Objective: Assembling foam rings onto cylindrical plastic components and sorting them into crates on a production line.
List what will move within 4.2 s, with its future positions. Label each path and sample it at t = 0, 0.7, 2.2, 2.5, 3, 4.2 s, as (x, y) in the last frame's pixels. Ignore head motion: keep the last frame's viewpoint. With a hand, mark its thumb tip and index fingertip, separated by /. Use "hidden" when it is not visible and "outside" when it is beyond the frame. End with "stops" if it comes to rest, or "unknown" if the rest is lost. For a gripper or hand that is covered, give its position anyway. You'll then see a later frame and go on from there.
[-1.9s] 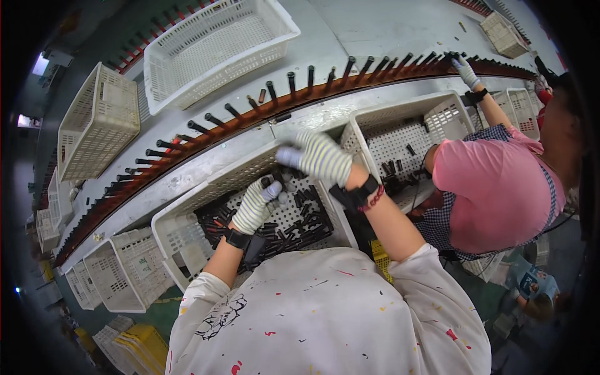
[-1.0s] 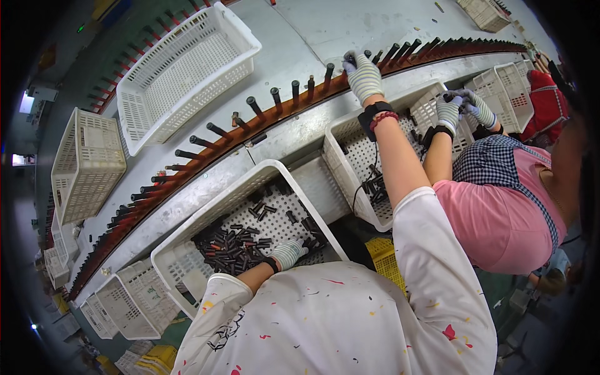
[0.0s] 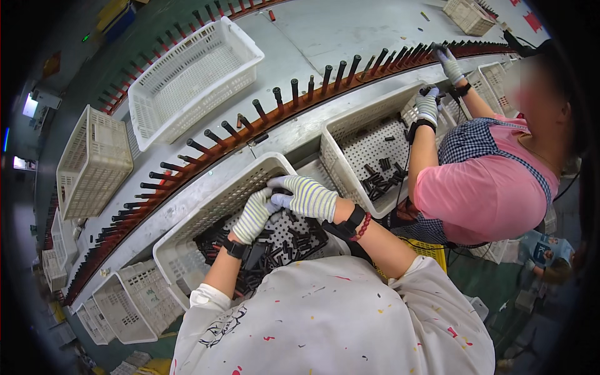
handful of black plastic tubes: (275, 194) (277, 181) (270, 191) (288, 177) hidden hidden
black plastic tube: hidden hidden hidden (297, 175) (351, 69) hidden
left hand: (285, 197)/(286, 196) (287, 182)/(294, 177) (264, 183)/(279, 185) (277, 158)/(305, 168) (301, 240)/(304, 217) (290, 265)/(291, 263)
right hand: (278, 196)/(273, 180) (332, 88)/(334, 80) (283, 190)/(276, 176) (295, 169)/(292, 164) (342, 71)/(346, 69) (302, 155)/(299, 145)

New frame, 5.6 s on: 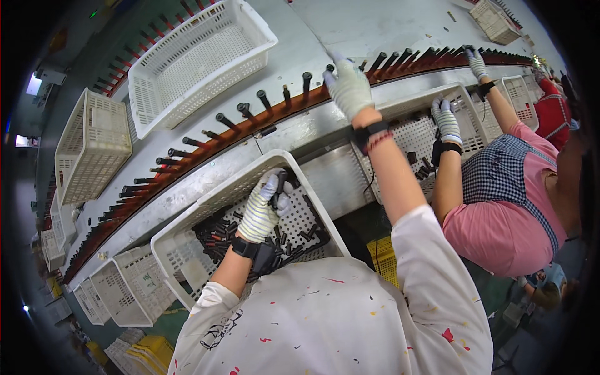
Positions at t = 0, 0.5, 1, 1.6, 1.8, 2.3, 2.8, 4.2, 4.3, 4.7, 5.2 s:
handful of black plastic tubes: (279, 187) (294, 176) (268, 204) (268, 197) (280, 184) hidden hidden hidden hidden hidden hidden
black plastic tube: hidden (346, 111) (406, 57) hidden hidden hidden hidden hidden hidden hidden hidden
black plastic tube: hidden hidden hidden hidden hidden hidden hidden (298, 188) (341, 138) (441, 64) hidden
left hand: (273, 177)/(283, 171) (300, 174)/(300, 146) (277, 207)/(278, 192) (273, 198)/(278, 185) (293, 186)/(296, 171) (272, 208)/(271, 189) (299, 251)/(307, 239) (269, 192)/(283, 192) (273, 194)/(284, 197) (247, 228)/(237, 208) (262, 252)/(253, 230)
right hand: (326, 71)/(329, 58) (350, 102)/(347, 96) (398, 56)/(402, 52) (324, 112)/(321, 103) (285, 183)/(282, 166) (423, 71)/(424, 68) (407, 55)/(413, 57) (305, 193)/(300, 184) (338, 141)/(334, 132) (435, 61)/(439, 62) (375, 62)/(385, 56)

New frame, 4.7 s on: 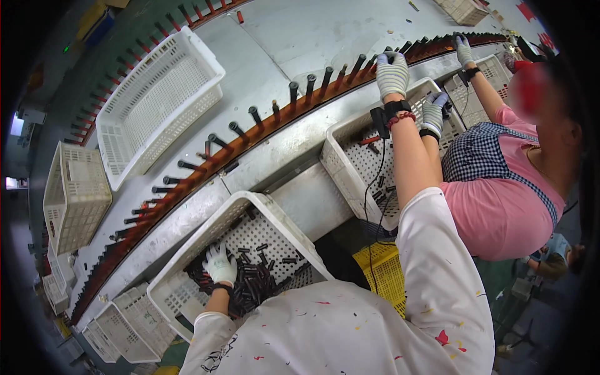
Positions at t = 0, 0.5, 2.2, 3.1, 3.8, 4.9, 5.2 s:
handful of black plastic tubes: hidden hidden (253, 249) (241, 242) (240, 227) (243, 236) (232, 241)
left hand: (234, 261)/(221, 244) (253, 283)/(241, 263) (262, 247)/(262, 246) (250, 241)/(250, 242) (230, 211)/(247, 210) (247, 232)/(258, 242) (245, 235)/(250, 242)
right hand: (382, 54)/(387, 55) (322, 72)/(332, 63) (349, 71)/(353, 68) (289, 83)/(289, 82) (243, 227)/(239, 218) (308, 78)/(317, 73) (249, 197)/(251, 194)

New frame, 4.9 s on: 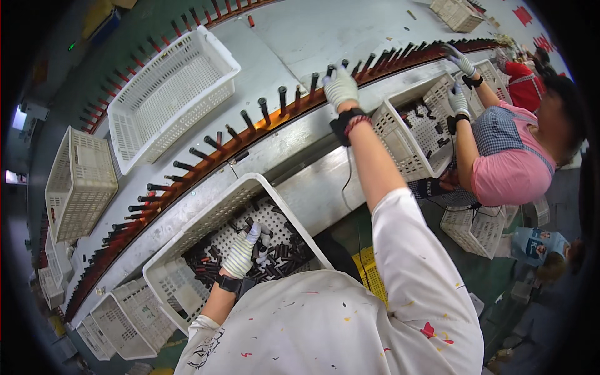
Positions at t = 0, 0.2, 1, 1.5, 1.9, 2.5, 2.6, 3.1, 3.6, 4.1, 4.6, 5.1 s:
handful of black plastic tubes: (251, 228) (240, 232) hidden hidden (299, 227) (289, 206) (294, 186) (314, 175) (306, 171) (297, 199) (308, 181) (304, 189)
black plastic tube: hidden hidden (334, 191) (387, 118) (325, 57) hidden hidden hidden hidden hidden hidden hidden
black plastic tube: hidden hidden hidden hidden hidden hidden hidden hidden (329, 129) (324, 68) hidden hidden
left hand: (256, 224)/(266, 235) (254, 227)/(258, 235) (280, 206)/(279, 192) (321, 189)/(313, 174) (294, 213)/(299, 210) (279, 188)/(283, 180) (285, 170)/(290, 162) (300, 155)/(311, 156) (296, 147)/(311, 150) (293, 179)/(303, 181) (292, 149)/(310, 156) (303, 167)/(312, 179)
right hand: (323, 74)/(331, 70) (260, 188)/(262, 186) (330, 197)/(330, 183) (376, 117)/(379, 112) (321, 60)/(322, 56) (307, 168)/(294, 157) (314, 178)/(300, 166) (322, 172)/(310, 158) (335, 124)/(331, 118) (320, 71)/(320, 64) (318, 186)/(306, 171) (378, 75)/(381, 69)

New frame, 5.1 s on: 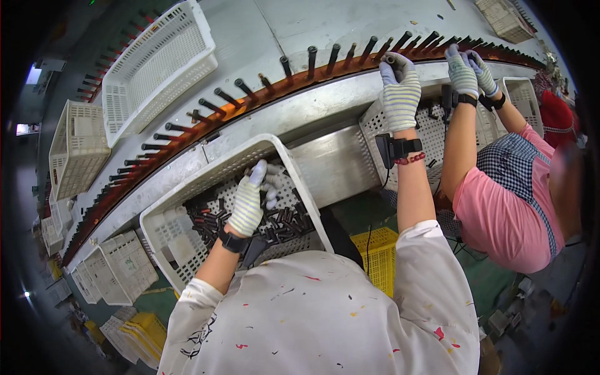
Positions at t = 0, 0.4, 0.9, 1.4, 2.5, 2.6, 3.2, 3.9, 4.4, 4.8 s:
white perforated crate of black tubes: (236, 214) (236, 214) (236, 214) (236, 214) (236, 214) (236, 214) (236, 214) (294, 187) (292, 193) (285, 207)
handful of black plastic tubes: (262, 183) (258, 195) (251, 184) (270, 178) hidden hidden hidden hidden hidden hidden
handful of black plastic tubes: hidden hidden hidden hidden hidden hidden hidden hidden (248, 216) (218, 228)
red-tipped tube: hidden hidden hidden hidden hidden hidden hidden hidden (270, 231) (254, 255)
black plastic tube: (390, 61) (372, 44) hidden hidden hidden hidden hidden hidden hidden hidden
left hand: (262, 161)/(277, 173) (253, 178)/(266, 186) (261, 176)/(261, 186) (283, 177)/(283, 170) (296, 204)/(297, 201) (289, 205)/(289, 204) (263, 232)/(236, 217) (306, 234)/(306, 224) (254, 203)/(258, 193) (217, 215)/(225, 203)
right hand: (382, 64)/(387, 57) (365, 41)/(369, 40) (296, 84)/(301, 73) (300, 141)/(302, 135) (359, 46)/(362, 45) (362, 45)/(364, 44) (373, 158)/(378, 133) (405, 197)/(410, 191) (406, 202)/(412, 189) (268, 223)/(256, 206)

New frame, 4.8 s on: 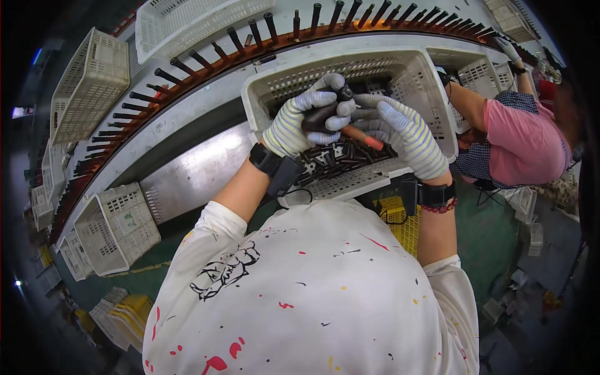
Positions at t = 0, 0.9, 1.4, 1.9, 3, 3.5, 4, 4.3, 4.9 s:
handful of black plastic tubes: (323, 112) (310, 90) (277, 108) (240, 92) (317, 105) (296, 84) hidden hidden hidden
red-tipped tube: (364, 138) (332, 122) (316, 116) (284, 87) hidden hidden (384, 102) stops
left hand: (330, 96)/(340, 85) (316, 78)/(320, 65) (271, 89)/(281, 78) (228, 77)/(238, 63) (328, 81)/(337, 80) (279, 53)/(314, 76) (343, 120)/(343, 117) (317, 140)/(325, 127) (305, 202)/(302, 195)
right hand: (385, 103)/(360, 98) (323, 84)/(320, 78) (331, 7)/outside (293, 25)/(301, 25) (366, 19)/(371, 13) (313, 34)/(319, 25) (406, 23)/(408, 22) (389, 11)/(394, 14) (422, 42)/(417, 38)

